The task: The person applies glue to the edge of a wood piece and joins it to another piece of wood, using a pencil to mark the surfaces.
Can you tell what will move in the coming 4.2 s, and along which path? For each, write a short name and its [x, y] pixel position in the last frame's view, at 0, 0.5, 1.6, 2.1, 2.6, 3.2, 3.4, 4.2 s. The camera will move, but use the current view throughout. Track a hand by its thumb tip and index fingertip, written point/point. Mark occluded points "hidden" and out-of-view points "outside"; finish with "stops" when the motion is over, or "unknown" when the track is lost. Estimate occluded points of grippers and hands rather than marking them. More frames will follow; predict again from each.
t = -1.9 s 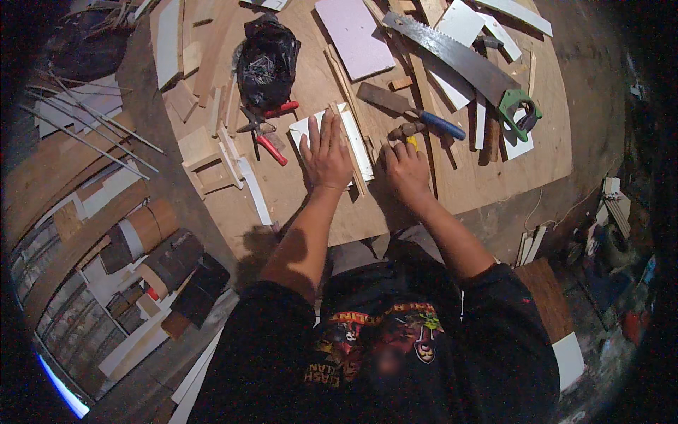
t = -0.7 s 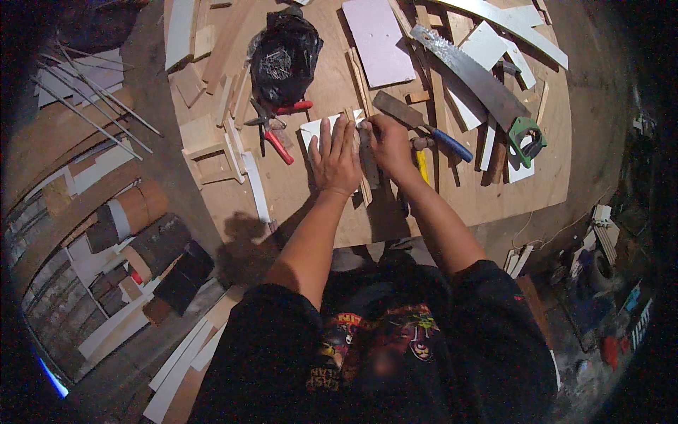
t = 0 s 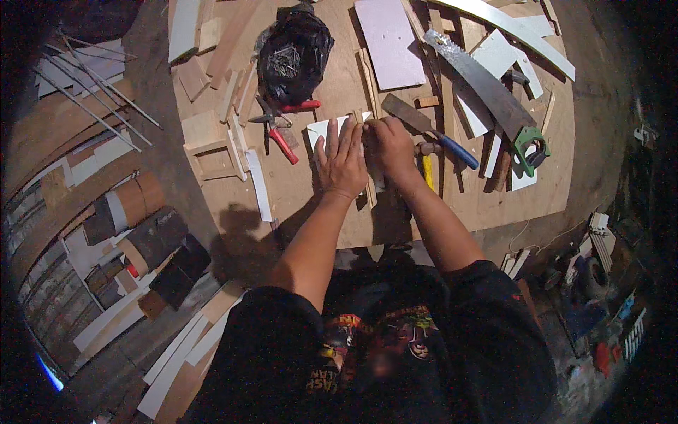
small pencil: [367, 126] [370, 137] [364, 140] [373, 194] [366, 127] [368, 152] [372, 187] [365, 126]
right hand: [372, 134]/[371, 124] [372, 143]/[374, 135] [369, 149]/[368, 136] [379, 202]/[377, 189] [368, 135]/[370, 124] [373, 161]/[372, 151] [380, 195]/[377, 183] [366, 133]/[368, 124]

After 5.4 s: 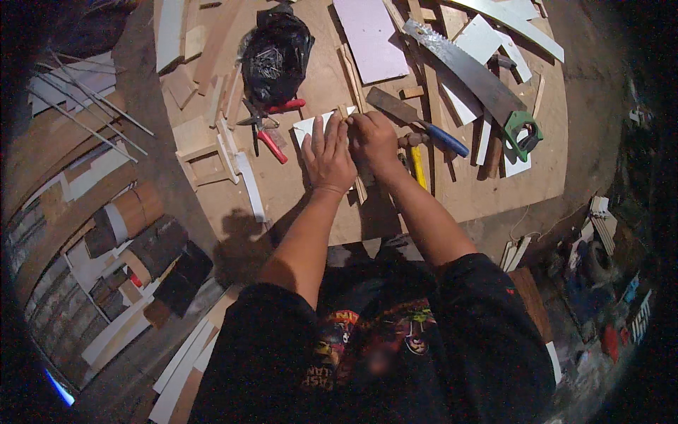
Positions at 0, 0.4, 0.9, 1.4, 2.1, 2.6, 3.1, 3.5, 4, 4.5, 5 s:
white panel with wooden edge strip: [332, 148] [332, 148] [332, 148] [332, 148] [332, 148] [332, 148] [332, 147] [324, 156] [338, 175] [365, 187] [364, 202]
thin wooden straightedge strip: [353, 153] [353, 153] [353, 153] [353, 153] [353, 153] [326, 163] hidden hidden hidden [298, 155] [298, 155]
small pencil: [352, 121] [351, 134] [362, 177] [350, 123] [378, 169] [393, 161] hidden hidden hidden hidden hidden
left hand: [344, 148]/[342, 123] [345, 147]/[342, 120] [345, 149]/[342, 118] [344, 148]/[342, 122] [346, 144]/[341, 116] [331, 154]/[318, 132] [322, 172]/[311, 151] [314, 158]/[300, 138] [302, 147]/[302, 144] [330, 167]/[327, 160] [336, 192]/[337, 180]
right hand: [353, 126]/[352, 117] [354, 142]/[354, 130] [369, 185]/[366, 171] [352, 132]/[352, 122] [379, 176]/[380, 165] [394, 160]/[397, 149] [364, 160]/[376, 154] [341, 170]/[353, 154] [381, 169]/[379, 158] [407, 166]/[396, 160] [410, 179]/[398, 173]

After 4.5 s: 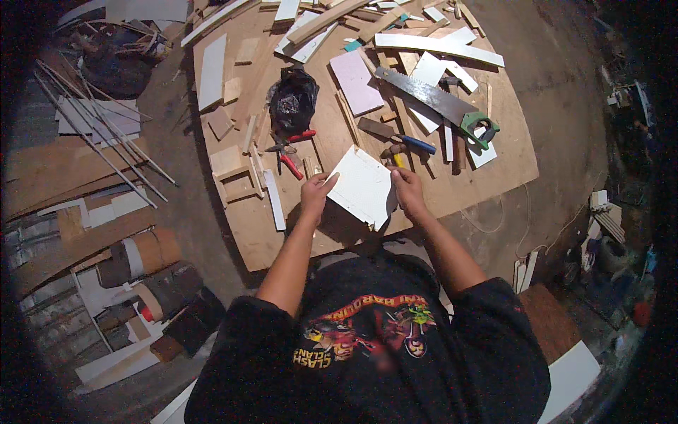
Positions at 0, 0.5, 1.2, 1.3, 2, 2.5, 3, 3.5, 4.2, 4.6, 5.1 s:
white panel with wooden edge strip: [362, 188] [363, 201] [364, 210] [357, 214] [334, 263] [338, 279] [337, 299] [406, 280] [515, 240] [505, 196] [487, 168]
left hand: [335, 175]/[333, 175] [341, 197]/[342, 191] [328, 210]/[330, 188] [323, 212]/[326, 190] [336, 257]/[338, 237] [329, 263]/[332, 254] [340, 286]/[337, 267] [390, 254]/[391, 239] [510, 211]/[501, 203] [488, 192]/[471, 181] [476, 154]/[467, 151]
right hand: [393, 171]/[385, 171] [397, 180]/[388, 180] [415, 209]/[407, 186] [401, 227]/[402, 193] [365, 262]/[366, 231] [371, 270]/[365, 252] [364, 289]/[363, 278] [413, 266]/[425, 253] [524, 209]/[515, 205] [526, 165]/[511, 170] [508, 152]/[496, 150]

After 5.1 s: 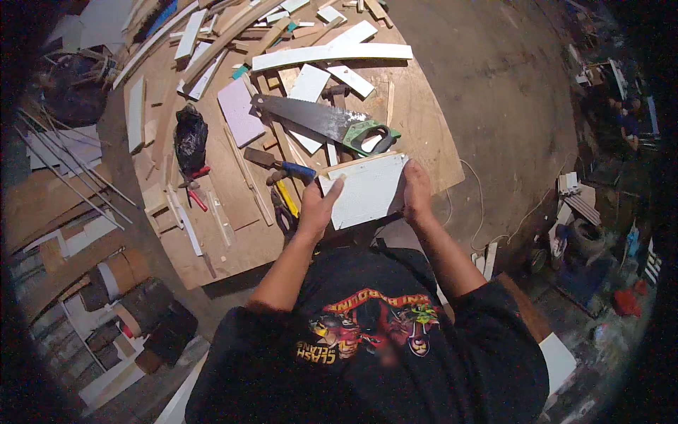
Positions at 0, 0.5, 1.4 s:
left hand: [343, 179]/[342, 173] [351, 170]/[338, 168] [337, 162]/[329, 161]
right hand: [408, 162]/[394, 161] [395, 150]/[390, 154] [389, 139]/[382, 143]

